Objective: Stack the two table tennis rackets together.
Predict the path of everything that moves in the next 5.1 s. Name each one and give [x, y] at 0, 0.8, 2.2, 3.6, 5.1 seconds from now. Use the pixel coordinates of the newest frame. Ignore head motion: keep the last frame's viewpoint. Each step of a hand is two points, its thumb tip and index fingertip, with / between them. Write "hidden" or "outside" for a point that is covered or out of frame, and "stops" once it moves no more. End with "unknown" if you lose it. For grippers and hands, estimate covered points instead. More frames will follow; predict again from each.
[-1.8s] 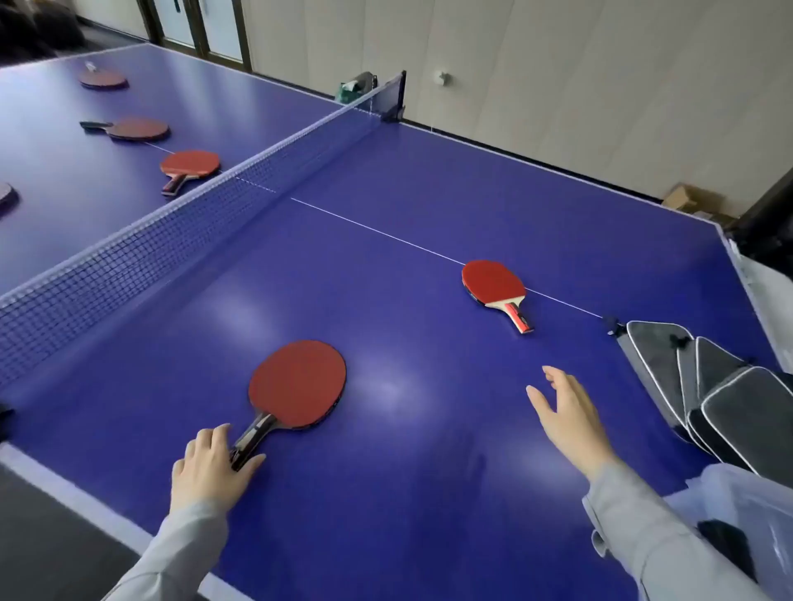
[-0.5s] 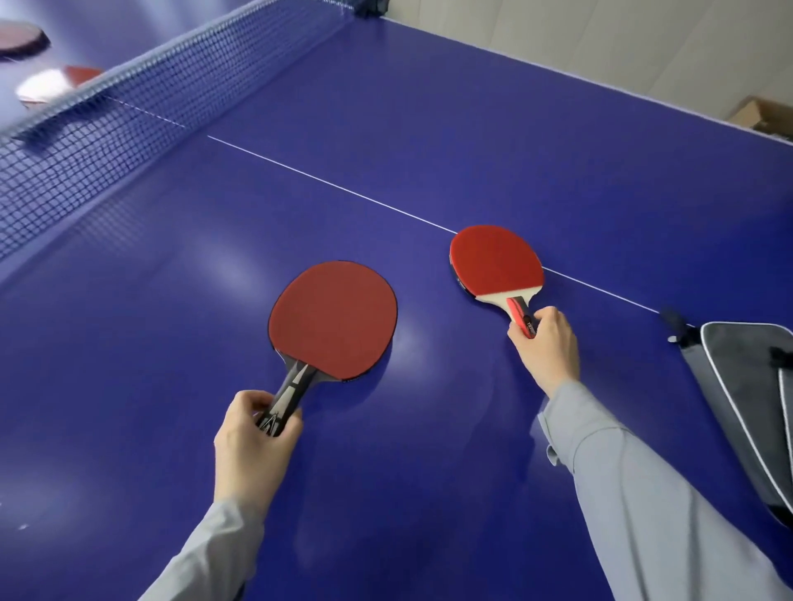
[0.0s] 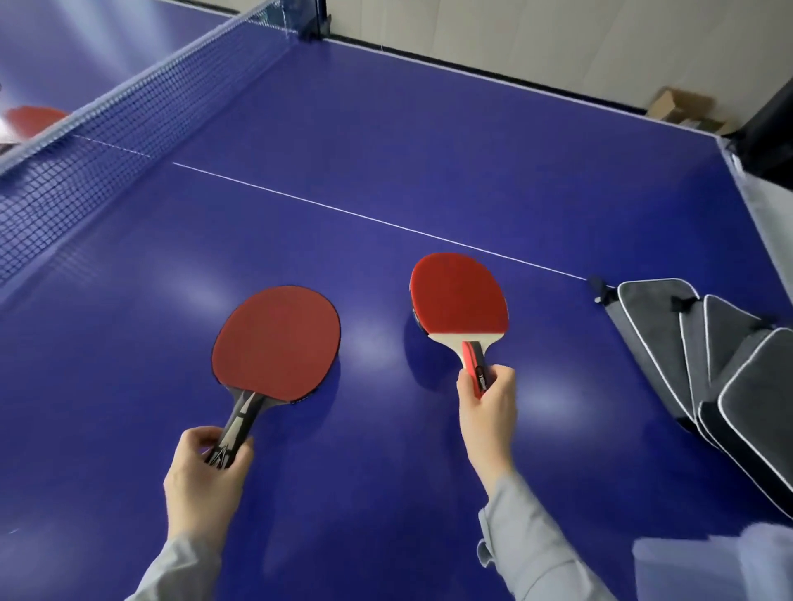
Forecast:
dark red racket with black and grey handle: [274, 348] [154, 474] hidden [16, 446] outside
bright red racket with red and black handle: [460, 302] [222, 542] [104, 511] outside outside
left hand: [247, 441]/[228, 439] [104, 575]/[75, 572] outside/[112, 585] outside outside
right hand: [463, 370]/[478, 379] outside outside outside/[243, 581] outside/[239, 580]

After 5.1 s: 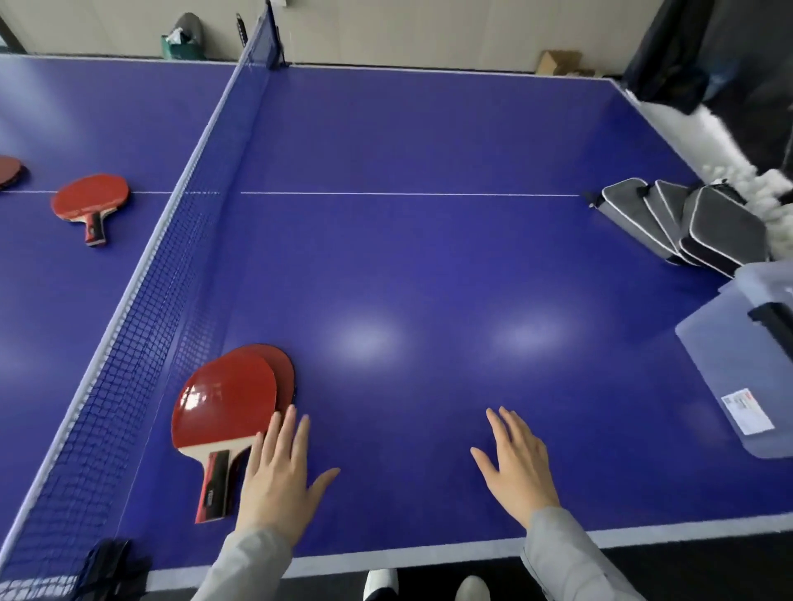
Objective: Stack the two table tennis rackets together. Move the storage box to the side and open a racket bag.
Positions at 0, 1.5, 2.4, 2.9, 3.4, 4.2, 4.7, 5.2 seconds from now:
grey racket bag with white piping: [725, 229] [725, 229] [725, 229] [724, 233] [722, 230] [782, 186] [781, 229] [685, 320]
left hand: [335, 448]/[300, 440] outside outside/[746, 257] outside/[738, 260] outside/[740, 261] outside/[739, 259] [758, 215]/[702, 212] [674, 285]/[656, 248]
right hand: [475, 442]/[491, 405] outside outside [758, 238]/[757, 249] [748, 245]/[765, 236] outside outside [750, 309]/[762, 269]

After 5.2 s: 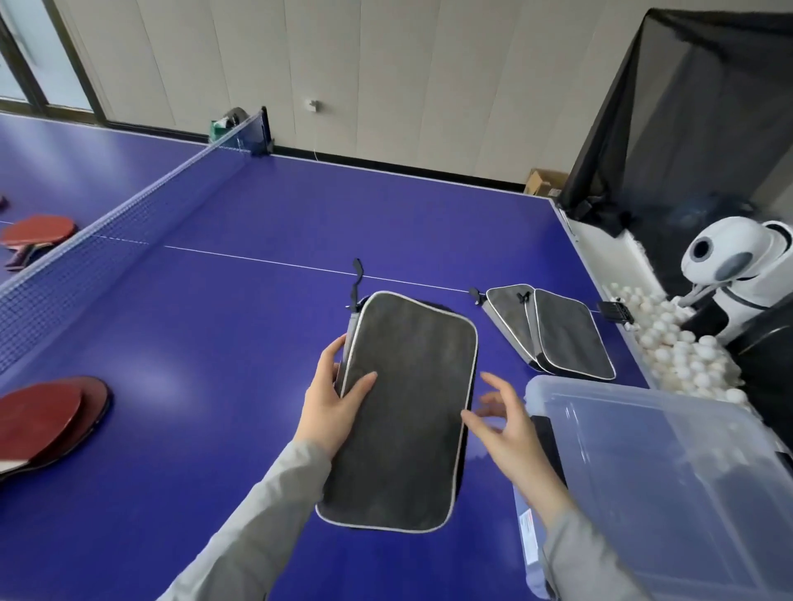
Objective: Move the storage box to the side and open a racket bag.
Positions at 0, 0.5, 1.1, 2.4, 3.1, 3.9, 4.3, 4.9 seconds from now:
grey racket bag with white piping: [399, 413] [375, 428] [371, 422] [313, 356] [226, 321] [246, 362] [268, 390] [293, 396]
left hand: [374, 375]/[354, 337] [376, 407]/[372, 355] [366, 422]/[372, 369] [259, 323]/[234, 317] [181, 310]/[159, 322] [221, 344]/[205, 343] [235, 357]/[239, 354] [307, 400]/[309, 381]
right hand: [462, 413]/[476, 375] [393, 341]/[408, 330] [445, 348]/[455, 355] [403, 388]/[406, 391] [272, 397]/[269, 402] [325, 407]/[325, 415] [304, 406]/[316, 392] [292, 428]/[294, 403]

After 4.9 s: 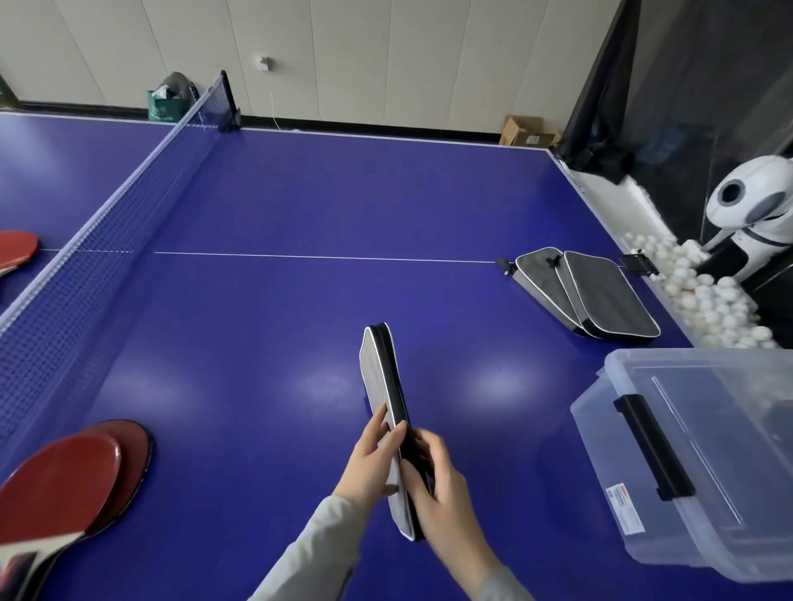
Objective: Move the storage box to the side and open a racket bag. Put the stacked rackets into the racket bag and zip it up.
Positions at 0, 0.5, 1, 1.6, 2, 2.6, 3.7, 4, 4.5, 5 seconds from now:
dark red racket with black and grey handle: [109, 471] [109, 471] [109, 471] [109, 471] [109, 471] [109, 471] [115, 470] [124, 458] [235, 406] hidden
bright red racket with red and black handle: [53, 496] [53, 496] [53, 496] [53, 496] [53, 496] [53, 496] [64, 496] [73, 485] [211, 418] [391, 429]
grey racket bag with white piping: [392, 421] [388, 427] [374, 453] [371, 456] [369, 453] stops
left hand: [405, 421]/[392, 397] [362, 419]/[367, 400] [259, 479]/[255, 445] [338, 474]/[307, 439] [338, 485]/[313, 448] [234, 476]/[221, 469] [55, 569]/[26, 589] [57, 562]/[30, 584] [199, 489]/[179, 510] [385, 496]/[370, 504]
right hand: [402, 457]/[398, 430] [417, 440]/[404, 425] [496, 478]/[489, 451] [435, 473]/[443, 432] [425, 481]/[430, 437] [434, 477]/[451, 432] [439, 496]/[457, 452] [445, 493]/[466, 454] [476, 493]/[497, 456] [483, 486]/[496, 446]

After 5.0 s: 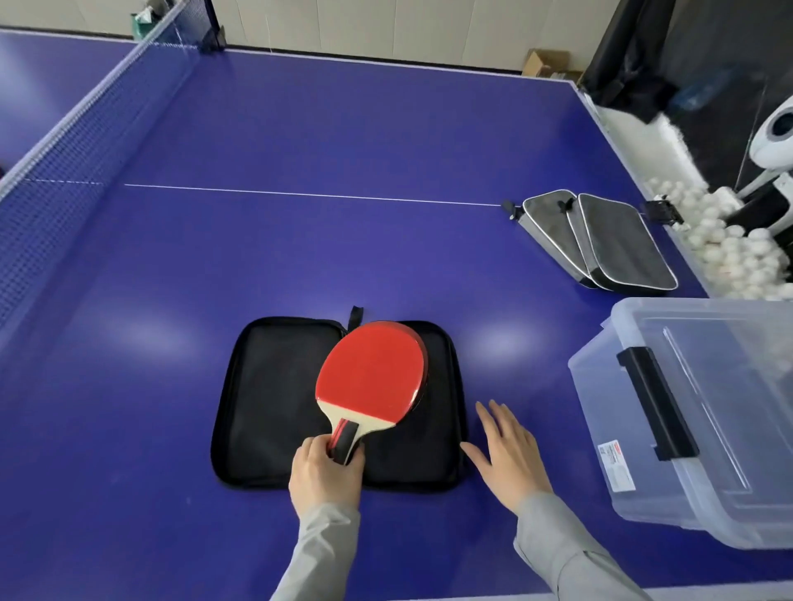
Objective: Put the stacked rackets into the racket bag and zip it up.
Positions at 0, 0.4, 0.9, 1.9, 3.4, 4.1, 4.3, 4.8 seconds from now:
bright red racket with red and black handle: [369, 377] [388, 371] [398, 380] [404, 379] stops
grey racket bag with white piping: [337, 403] [337, 403] [337, 403] [337, 403] [344, 401] [344, 400] [342, 394] [396, 391]
left hand: [358, 443]/[341, 452] [395, 434]/[379, 445] [409, 445]/[391, 453] [426, 481]/[389, 433] [381, 495]/[374, 468] [230, 452]/[214, 441] [224, 463]/[215, 431] [424, 491]/[428, 447]
right hand: [464, 438]/[483, 398] [466, 444]/[479, 403] [460, 453]/[469, 413] [461, 453]/[469, 413] [425, 497]/[432, 486] [465, 456]/[469, 422] [464, 454]/[469, 421] [451, 394]/[445, 392]

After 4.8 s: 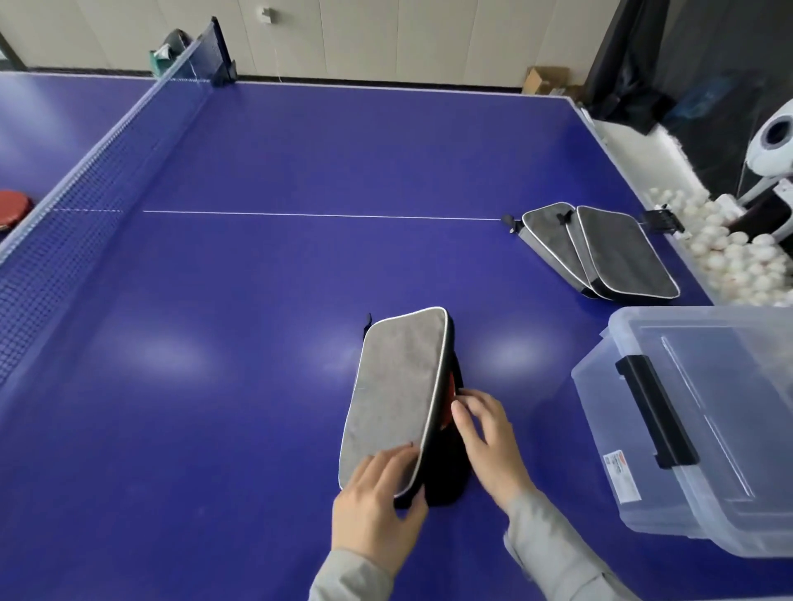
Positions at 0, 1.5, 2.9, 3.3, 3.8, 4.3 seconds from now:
grey racket bag with white piping: [399, 403] [423, 416] [351, 301] [340, 301] stops
left hand: [426, 500]/[429, 457] [403, 414]/[380, 395] [355, 316]/[314, 334] [347, 315]/[309, 336] [334, 321]/[297, 337] [330, 318]/[297, 333]
right hand: [452, 405]/[446, 403] [480, 429]/[478, 405] [398, 400]/[405, 409] [399, 408]/[405, 406] [441, 397]/[452, 403] [458, 356]/[464, 363]

